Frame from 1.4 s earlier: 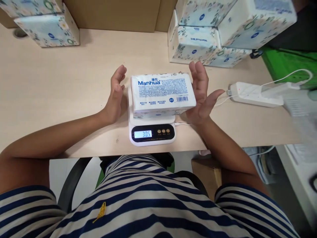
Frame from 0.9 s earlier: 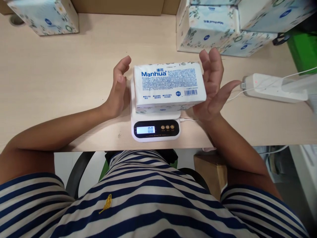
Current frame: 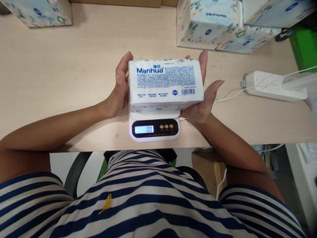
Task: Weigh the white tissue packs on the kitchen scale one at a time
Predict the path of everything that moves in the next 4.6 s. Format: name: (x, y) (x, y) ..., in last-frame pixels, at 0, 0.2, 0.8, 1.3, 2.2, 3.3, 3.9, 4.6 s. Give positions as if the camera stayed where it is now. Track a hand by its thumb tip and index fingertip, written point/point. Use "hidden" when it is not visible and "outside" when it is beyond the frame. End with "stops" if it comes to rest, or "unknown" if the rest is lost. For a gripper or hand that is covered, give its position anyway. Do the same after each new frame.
white floral tissue pack: (166, 85) (164, 85) (164, 85) (166, 85) (120, 45) (27, 34) (18, 16) (18, 16)
left hand: (117, 75)/(133, 54) (119, 73)/(133, 55) (120, 72)/(136, 52) (121, 78)/(134, 50) (90, 49)/(72, 13) (30, 54)/outside (20, 54)/outside outside
right hand: (217, 88)/(203, 43) (220, 84)/(199, 44) (212, 80)/(199, 42) (211, 97)/(201, 48) (178, 99)/(225, 53) (173, 94)/(207, 55) (176, 91)/(213, 51) (176, 90)/(212, 41)

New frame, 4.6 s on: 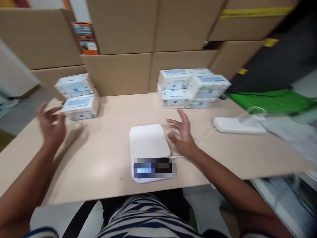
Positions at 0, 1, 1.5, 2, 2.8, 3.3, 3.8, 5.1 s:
white floral tissue pack: (173, 79) (173, 79) (171, 82) (168, 85) (159, 132) (157, 131) (161, 130) (159, 130)
left hand: (72, 116)/(55, 102) (169, 78)/(164, 59) unknown
right hand: (168, 135)/(180, 109) (156, 133)/(163, 111) (162, 128)/(164, 110) (186, 118)/(197, 98) (191, 127)/(173, 114) (185, 126)/(160, 121) (188, 129)/(174, 110) (171, 156)/(173, 112)

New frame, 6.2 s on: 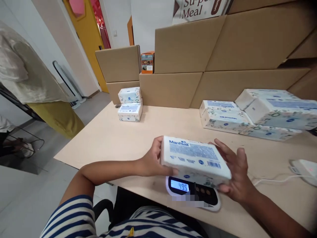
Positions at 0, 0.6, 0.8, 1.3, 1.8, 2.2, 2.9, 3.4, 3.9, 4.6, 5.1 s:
white floral tissue pack: (194, 161) (129, 102) stops
white floral tissue pack: (225, 119) (225, 119) (225, 119) (225, 119) (225, 119) (232, 114) (231, 122) (200, 149) (203, 148) stops
left hand: (175, 177)/(167, 139) (124, 100)/(121, 95) (124, 103)/(122, 96) (133, 101)/(114, 72) (216, 119)/(211, 103) (216, 127)/(219, 104) (204, 129)/(202, 105) (178, 165)/(176, 129) (177, 171)/(176, 130) (179, 168)/(176, 129) (182, 169)/(179, 128)
right hand: (214, 185)/(240, 150) (215, 164)/(236, 137) (213, 160)/(230, 134) (214, 153)/(229, 131) (219, 155)/(233, 137) (218, 150)/(220, 132) (243, 153)/(269, 123) (210, 175)/(220, 135) (216, 179)/(228, 133) (218, 186)/(226, 133) (215, 181)/(230, 130)

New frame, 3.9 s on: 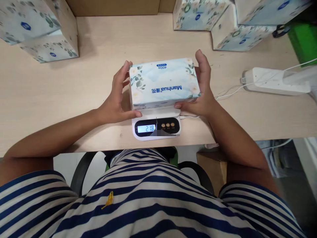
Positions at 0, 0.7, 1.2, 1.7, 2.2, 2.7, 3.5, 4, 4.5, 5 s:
white floral tissue pack: (164, 83) (165, 83) (163, 83) (161, 98) (28, 80) (24, 74) outside outside outside (20, 67)
left hand: (138, 121)/(126, 63) (138, 118)/(128, 62) (142, 118)/(131, 60) (144, 129)/(110, 44) (34, 91)/outside (40, 89)/outside (18, 84)/outside outside (5, 84)/outside (36, 84)/(9, 52)
right hand: (175, 115)/(197, 50) (177, 121)/(193, 52) (174, 117)/(198, 46) (159, 122)/(202, 76) (162, 111)/(206, 68) (166, 101)/(198, 62) (168, 99)/(204, 57) (168, 99)/(204, 56) (167, 100)/(201, 58) (168, 97)/(203, 56)

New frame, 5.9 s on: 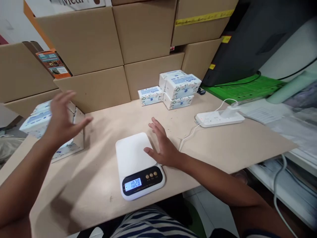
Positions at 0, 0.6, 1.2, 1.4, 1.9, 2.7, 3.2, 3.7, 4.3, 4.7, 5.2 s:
white floral tissue pack: (151, 95) (153, 93) (135, 107) (134, 114) (142, 146) (142, 145) (142, 143) (137, 152) (29, 176) (36, 144) (52, 129)
left hand: (92, 122)/(77, 93) (153, 101)/(145, 88) (132, 114)/(123, 103) (126, 130)/(115, 114) (134, 175)/(122, 141) (127, 182)/(110, 143) (131, 178)/(116, 138) (132, 188)/(95, 151) (16, 197)/outside (21, 159)/(33, 141) unknown
right hand: (144, 151)/(150, 125) (146, 145)/(156, 127) (155, 138)/(168, 112) (158, 138)/(170, 110) (155, 166)/(159, 121) (155, 168)/(155, 123) (155, 168)/(158, 120) (158, 169)/(160, 135) (156, 150)/(157, 128) (155, 142)/(158, 122) (148, 142)/(147, 118)

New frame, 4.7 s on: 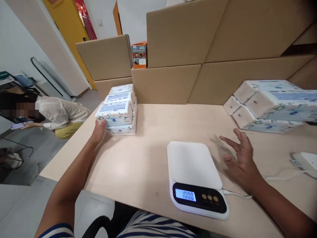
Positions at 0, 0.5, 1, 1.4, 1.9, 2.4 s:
white floral tissue pack: (115, 113) (129, 105) stops
white floral tissue pack: (280, 104) (280, 104) (280, 104) (293, 87) (290, 89) (295, 116)
right hand: (219, 155)/(240, 134) (217, 153)/(227, 125) (212, 156)/(205, 143) (207, 145)/(205, 139) (214, 142)/(209, 138) (229, 155)/(218, 151)

